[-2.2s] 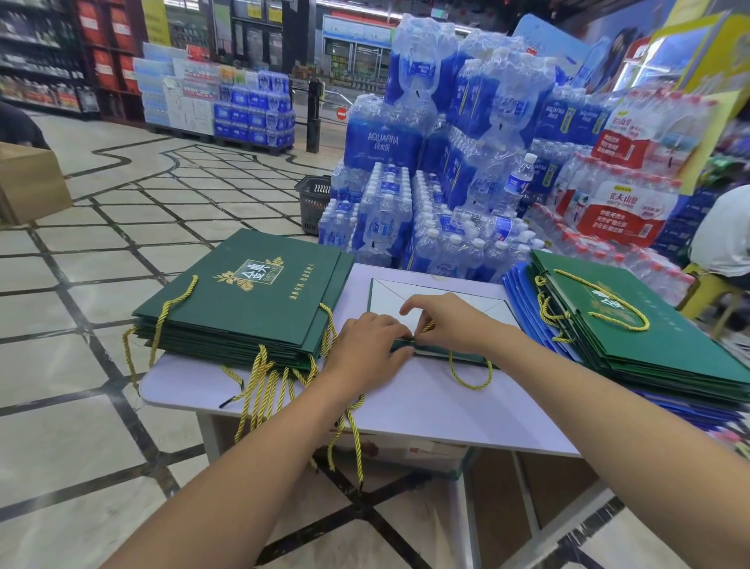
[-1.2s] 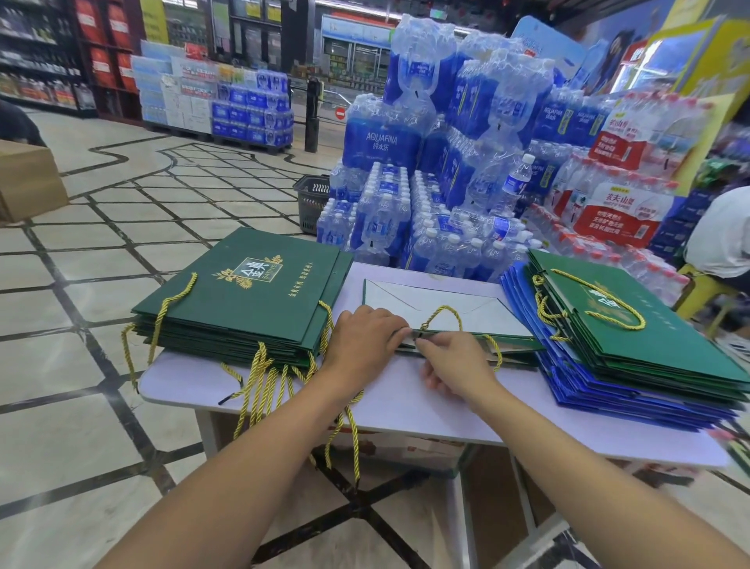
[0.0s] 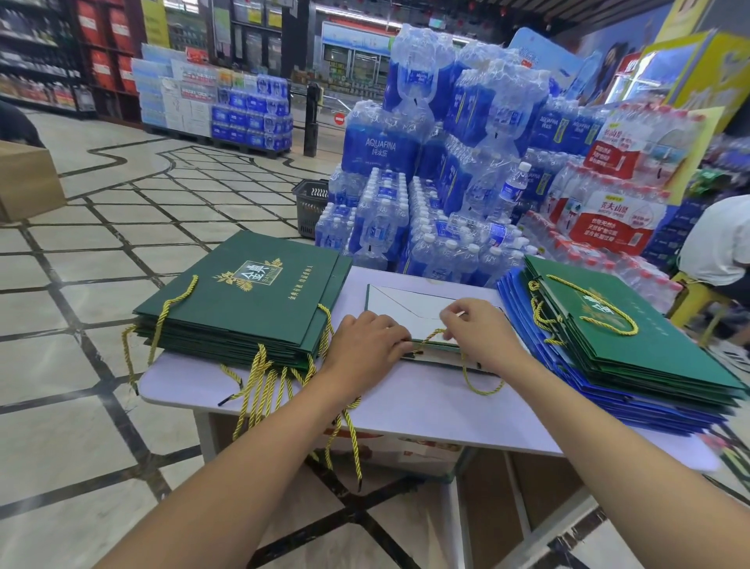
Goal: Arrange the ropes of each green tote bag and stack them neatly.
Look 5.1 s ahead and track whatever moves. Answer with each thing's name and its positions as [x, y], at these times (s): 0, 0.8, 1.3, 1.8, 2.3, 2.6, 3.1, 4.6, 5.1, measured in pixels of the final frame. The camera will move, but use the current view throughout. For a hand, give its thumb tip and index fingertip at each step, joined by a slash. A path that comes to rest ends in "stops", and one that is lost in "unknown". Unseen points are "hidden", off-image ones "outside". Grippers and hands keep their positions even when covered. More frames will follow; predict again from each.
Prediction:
green tote bag with yellow rope handles and leaf print: [431, 321] [443, 328] [433, 334] [431, 330] [440, 320] [444, 273] [440, 333] [422, 373] [420, 357]
left hand: [410, 338]/[408, 336] [410, 359]/[408, 349] [410, 360]/[408, 352] [412, 360]/[410, 338] [419, 337]/[413, 333] [413, 241]/[406, 201] [432, 347]/[437, 326] [450, 324]/[462, 319] [402, 338]/[396, 303]
right hand: [445, 310]/[445, 320] [430, 271]/[457, 282] [435, 288]/[444, 305] [427, 302]/[432, 301] [479, 353]/[459, 338] [497, 284]/[484, 265] [504, 335]/[481, 330] [421, 385]/[432, 348] [423, 382]/[434, 347]

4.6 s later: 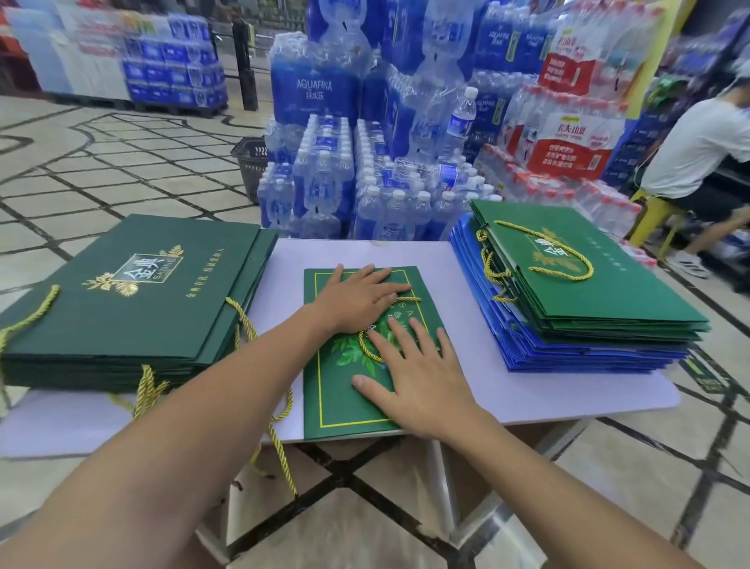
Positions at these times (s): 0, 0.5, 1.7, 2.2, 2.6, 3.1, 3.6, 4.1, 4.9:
green tote bag with yellow rope handles and leaf print: [373, 347] [375, 358] [619, 139] [739, 223] [709, 265] [656, 297] stops
green tote bag with yellow rope handles and gold logo: [131, 285] [131, 285] [131, 285] [131, 285] [131, 285] [131, 285] [131, 285] [188, 281] [147, 284]
left hand: [394, 291]/[409, 282] [338, 318]/[328, 277] [378, 190]/[358, 139] [566, 226]/[505, 213] [567, 259]/[516, 239] [374, 242]/[364, 196] [258, 308]/[222, 266] [187, 294]/[170, 272] [51, 293]/outside
right hand: [358, 373]/[373, 324] [359, 370]/[374, 323] [480, 191]/[496, 170] [640, 230]/[661, 210] [627, 265]/[641, 255] [476, 229]/[476, 211] [310, 316]/[310, 290] [248, 290]/[269, 302] [226, 285]/[234, 278]

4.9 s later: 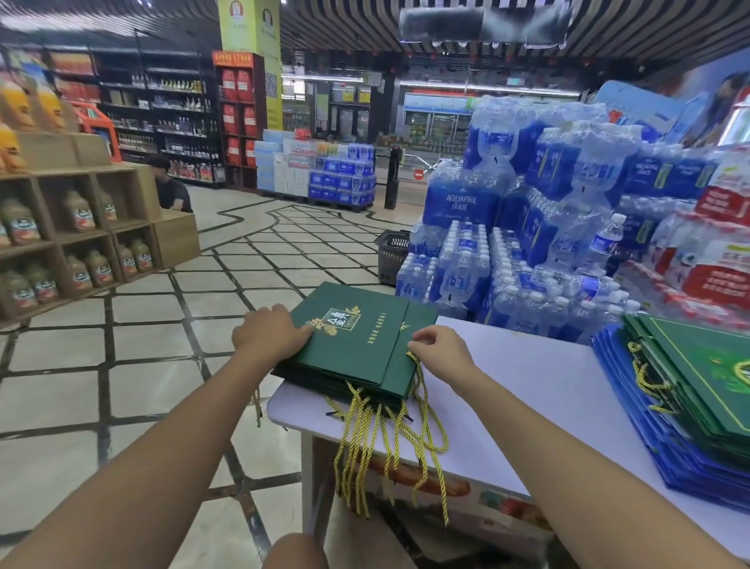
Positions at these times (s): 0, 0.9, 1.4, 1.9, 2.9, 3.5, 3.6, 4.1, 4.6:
green tote bag with yellow rope handles and gold logo: [349, 331] [339, 227] [477, 281] [524, 370] [509, 369] [514, 370] [524, 373] [540, 383] [536, 377]
left hand: [313, 324]/[278, 327] [287, 242]/[288, 248] [449, 294]/[446, 303] [463, 382]/[474, 373] [421, 366]/[429, 351] [477, 398]/[474, 375] [488, 406]/[485, 386] [491, 399]/[493, 389] [494, 402]/[494, 394]
right hand: [410, 342]/[414, 338] [399, 338]/[393, 338] [525, 329]/[519, 325] [548, 414]/[546, 394] [583, 413]/[549, 394] [556, 420]/[554, 424] [568, 405]/[560, 403] [530, 296]/[519, 325] [508, 413]/[512, 407]

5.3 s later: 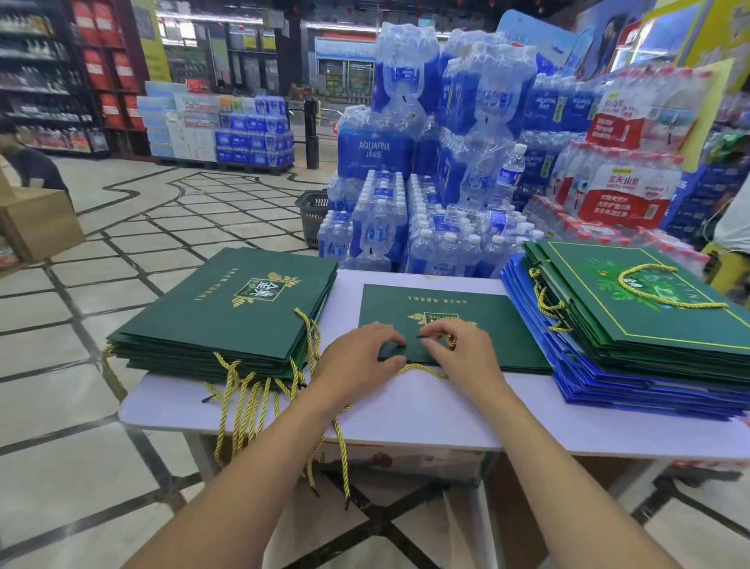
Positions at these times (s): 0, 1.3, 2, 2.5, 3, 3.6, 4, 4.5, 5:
green tote bag with yellow rope handles and gold logo: [445, 319] [444, 322] [430, 314] [429, 313] [432, 315] [424, 319] [430, 317] [435, 321] [427, 324]
left hand: [403, 354]/[404, 340] [402, 354]/[403, 343] [399, 339]/[394, 321] [389, 329]/[380, 352] [388, 323]/[389, 347] [393, 330]/[400, 336] [393, 331]/[403, 331] [406, 352]/[397, 348] [408, 355]/[401, 351]
right hand: [428, 343]/[421, 335] [421, 347]/[415, 344] [424, 346]/[420, 343] [418, 334]/[409, 320] [410, 331]/[406, 339] [431, 296]/[422, 306] [453, 341]/[453, 336] [428, 273]/[437, 280] [414, 291]/[425, 301]

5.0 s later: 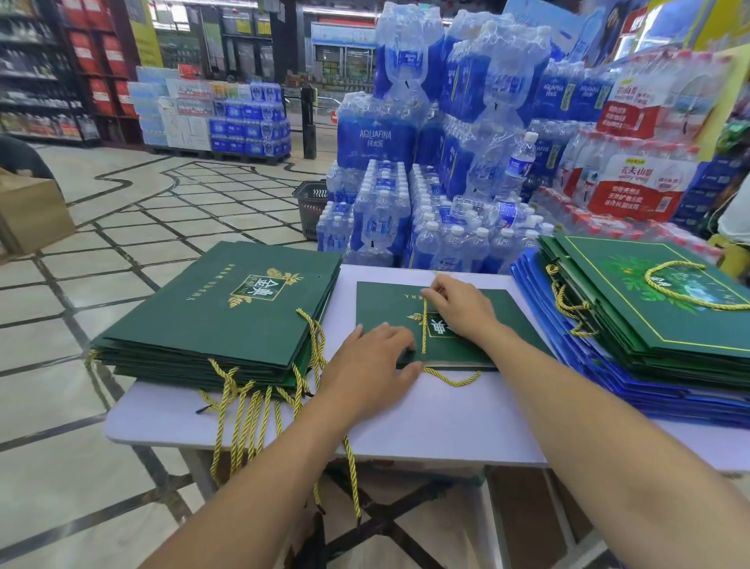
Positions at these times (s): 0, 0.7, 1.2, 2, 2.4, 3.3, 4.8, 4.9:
green tote bag with yellow rope handles and gold logo: [438, 324] [439, 325] [435, 313] [448, 226] [444, 268] [449, 323] [435, 325] [435, 327]
left hand: [419, 358]/[411, 354] [419, 359]/[410, 354] [403, 340]/[401, 333] [391, 255]/[376, 224] [462, 294]/[453, 298] [428, 346]/[443, 336] [450, 368]/[442, 352] [449, 367]/[442, 351]
right hand: [423, 288]/[434, 299] [428, 282]/[436, 296] [431, 340]/[430, 332] [481, 248]/[481, 265] [504, 276]/[486, 296] [455, 365]/[462, 342] [507, 347]/[507, 327] [505, 349]/[506, 328]

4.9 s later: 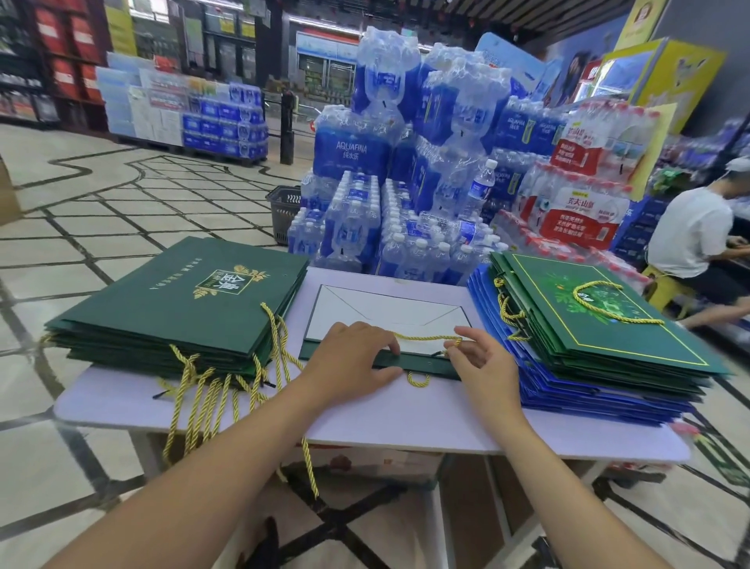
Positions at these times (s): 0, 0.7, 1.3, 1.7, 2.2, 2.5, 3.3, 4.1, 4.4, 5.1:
left hand: [402, 364]/[396, 350] [402, 364]/[396, 352] [402, 365]/[396, 353] [403, 364]/[396, 354] [400, 350]/[395, 350] [399, 345]/[394, 350] [393, 339]/[391, 345] [395, 336]/[396, 345] [396, 344]/[398, 347] [399, 354]/[402, 351]
right hand: [452, 350]/[454, 331] [444, 352]/[444, 338] [440, 354]/[440, 339] [445, 363]/[431, 356] [442, 353]/[428, 339] [440, 356]/[437, 327] [429, 353]/[425, 362] [424, 367]/[419, 386] [426, 344]/[428, 371] [421, 302]/[415, 303]

